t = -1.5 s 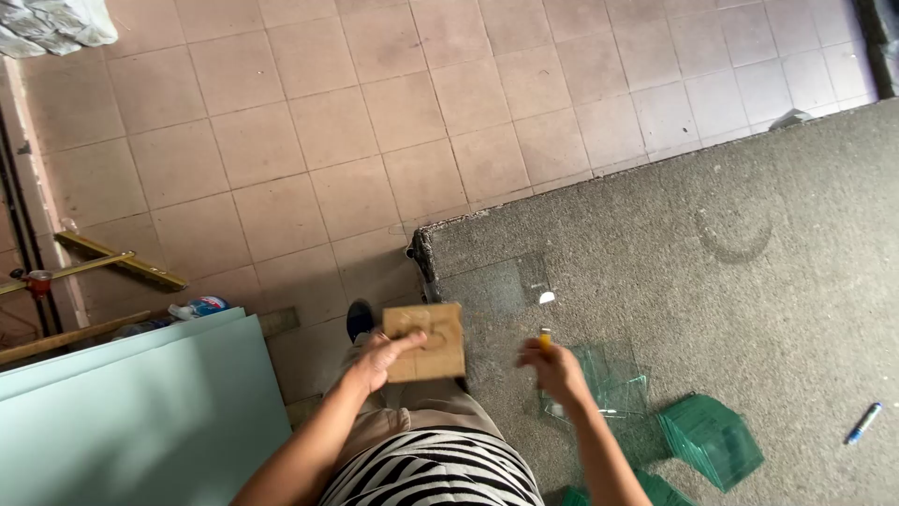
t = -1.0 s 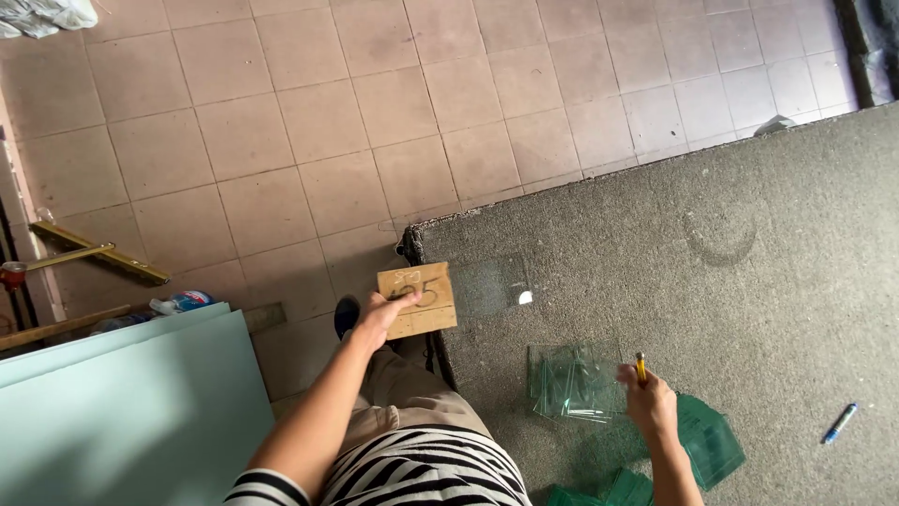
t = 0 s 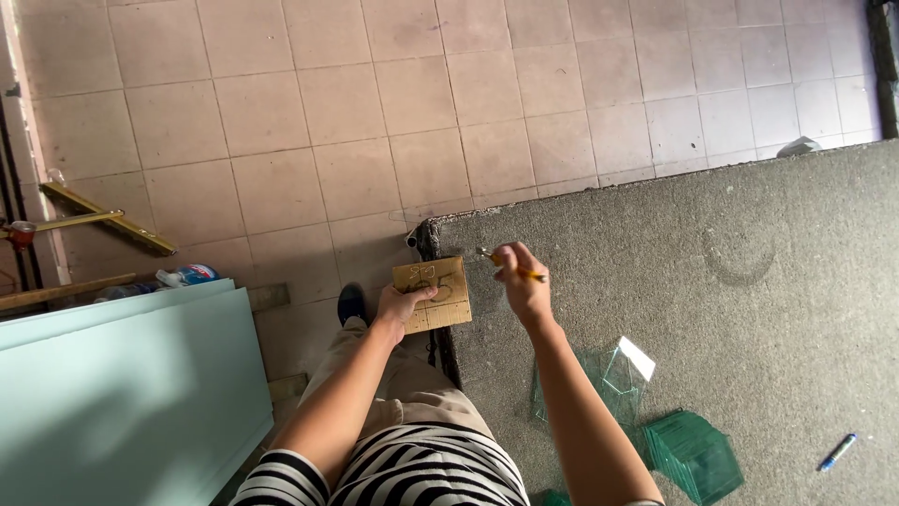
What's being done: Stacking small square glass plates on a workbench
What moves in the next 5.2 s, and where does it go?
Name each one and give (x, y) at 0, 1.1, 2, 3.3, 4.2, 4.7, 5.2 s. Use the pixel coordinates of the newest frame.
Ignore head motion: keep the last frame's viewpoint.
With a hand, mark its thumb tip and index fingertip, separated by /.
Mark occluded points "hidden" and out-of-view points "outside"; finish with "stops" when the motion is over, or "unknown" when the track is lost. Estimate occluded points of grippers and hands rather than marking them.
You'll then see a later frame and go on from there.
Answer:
square wooden template marked 105: (431, 294) (430, 294) (414, 327) (432, 296) (433, 296) (432, 296) (424, 308)
yellow-handled glass cutter: (511, 266) (491, 365) (576, 350) (517, 287) (485, 295) (495, 351) (499, 336)
left hand: (448, 288)/(427, 283) (439, 286)/(419, 281) (422, 326)/(409, 312) (444, 289)/(426, 283) (446, 294)/(428, 284) (441, 290)/(423, 284) (441, 300)/(420, 291)
right hand: (504, 247)/(494, 252) (479, 344)/(477, 349) (554, 362)/(549, 355) (506, 286)/(500, 291) (471, 283)/(473, 285) (477, 323)/(477, 331) (490, 332)/(493, 336)

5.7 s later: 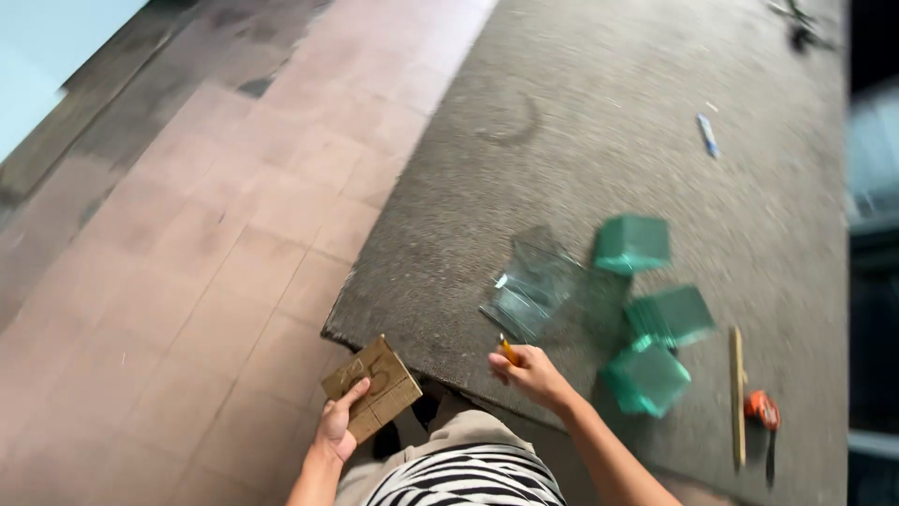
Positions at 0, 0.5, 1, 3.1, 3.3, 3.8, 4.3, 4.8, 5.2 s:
square wooden template marked 105: (371, 388) (394, 419) (487, 328) (457, 194) stops
yellow-handled glass cutter: (508, 353) (592, 427) (656, 484) hidden hidden (676, 427) stops
bunch of square glass plates: (531, 288) (531, 288) (531, 288) hidden hidden (525, 322) (534, 318) (531, 321) (529, 331)
left hand: (368, 382)/(367, 381) (406, 415)/(396, 418) (505, 325)/(494, 319) (511, 291)/(520, 266) (506, 296)/(513, 270) (512, 313)/(517, 282) (513, 320)/(523, 282) (507, 324)/(527, 297) (503, 353)/(532, 310)
right hand: (489, 359)/(501, 381) outside (636, 478)/(627, 498) unknown

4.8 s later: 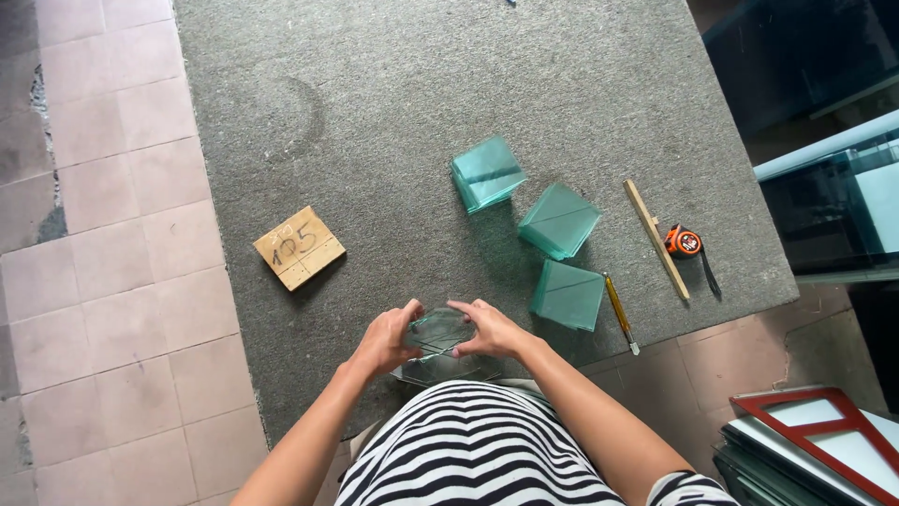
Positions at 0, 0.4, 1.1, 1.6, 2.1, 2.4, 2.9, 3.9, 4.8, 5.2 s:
bunch of square glass plates: (437, 342) (442, 347) (431, 361) (441, 354) (419, 309) (416, 310) (445, 315) (430, 312) (429, 325) (425, 326)
left hand: (420, 357)/(420, 319) (435, 380)/(434, 325) (414, 390)/(397, 334) (438, 385)/(412, 352) (417, 327)/(386, 293) (406, 331)/(367, 293) (432, 338)/(408, 299) (422, 332)/(406, 298) (417, 341)/(421, 316) (418, 338)/(421, 317)
right hand: (456, 357)/(451, 306) (459, 372)/(453, 332) (449, 388)/(446, 351) (448, 383)/(449, 341) (439, 330)/(427, 296) (442, 337)/(429, 296) (482, 333)/(468, 304) (473, 342)/(473, 324) (499, 357)/(494, 335) (509, 367)/(507, 348)

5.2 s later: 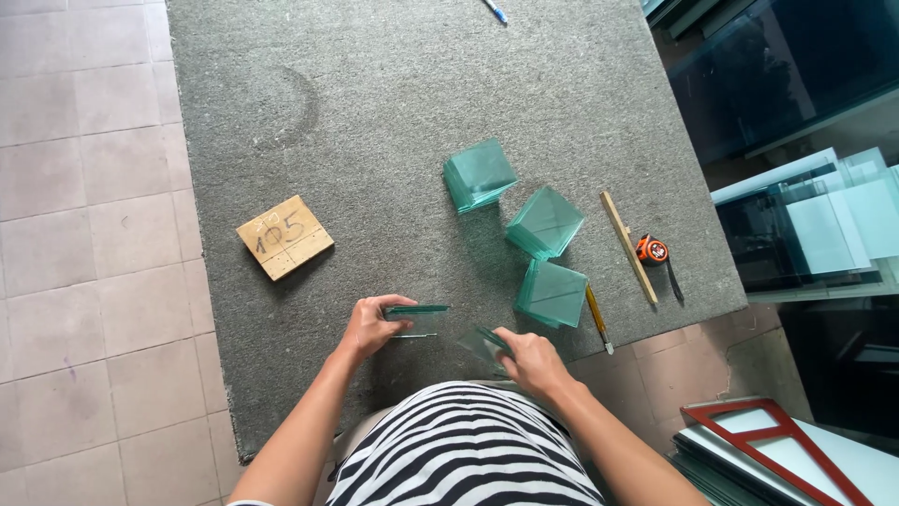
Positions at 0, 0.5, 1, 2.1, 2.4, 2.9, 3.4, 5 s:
bunch of square glass plates: (414, 319) (419, 325) (428, 346) (455, 337) (451, 340) (415, 327) (418, 336) hidden
left hand: (410, 328)/(414, 308) (414, 334)/(413, 320) (411, 351)/(406, 340) (412, 339)/(400, 318) (413, 344)/(403, 320) (386, 334)/(349, 311) (399, 335)/(390, 322) unknown
right hand: (500, 358)/(498, 340) (505, 319)/(505, 295) (418, 300)/(399, 291) (444, 355)/(485, 305) (441, 352)/(482, 315) (427, 347)/(444, 308) (430, 332)/(439, 333) unknown

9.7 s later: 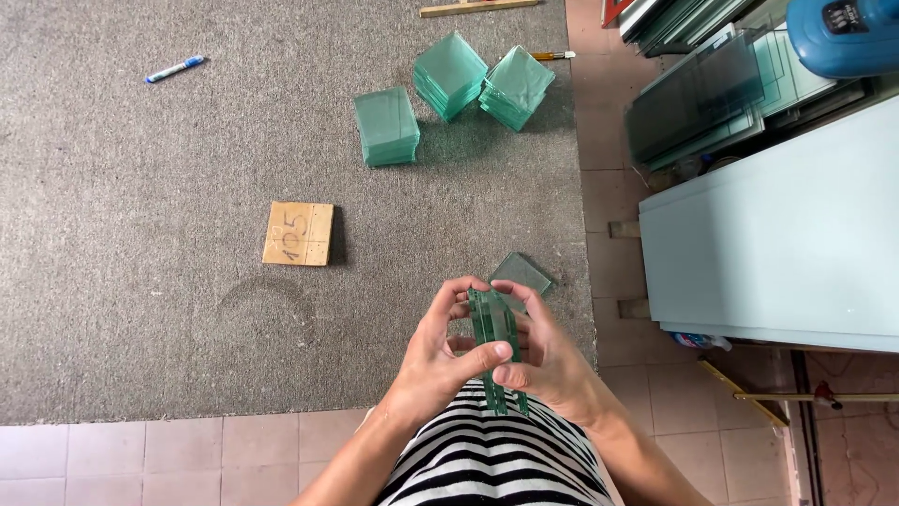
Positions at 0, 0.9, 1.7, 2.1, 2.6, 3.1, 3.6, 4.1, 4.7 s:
bunch of square glass plates: (496, 349) (510, 356) (517, 357) (512, 352) (507, 345) (496, 338) (418, 311) (416, 314) (421, 319)
thin stack of square glass plates: (521, 278) (521, 278) (521, 278) (521, 278) (521, 278) (521, 278) (516, 273) (503, 278) (506, 283)
left hand: (506, 348)/(488, 295) (511, 347)/(496, 299) (517, 346)/(496, 296) (517, 342)/(492, 287) (518, 343)/(479, 277) (513, 327)/(482, 275) (440, 309)/(405, 276) (444, 306)/(407, 278) (437, 311)/(410, 273)
right hand: (495, 372)/(490, 288) (512, 376)/(500, 295) (516, 364)/(502, 285) (514, 360)/(499, 284) (507, 361)/(500, 290) (484, 353)/(486, 286) (483, 304)/(514, 259) (489, 298)/(507, 264) (500, 335)/(497, 258)

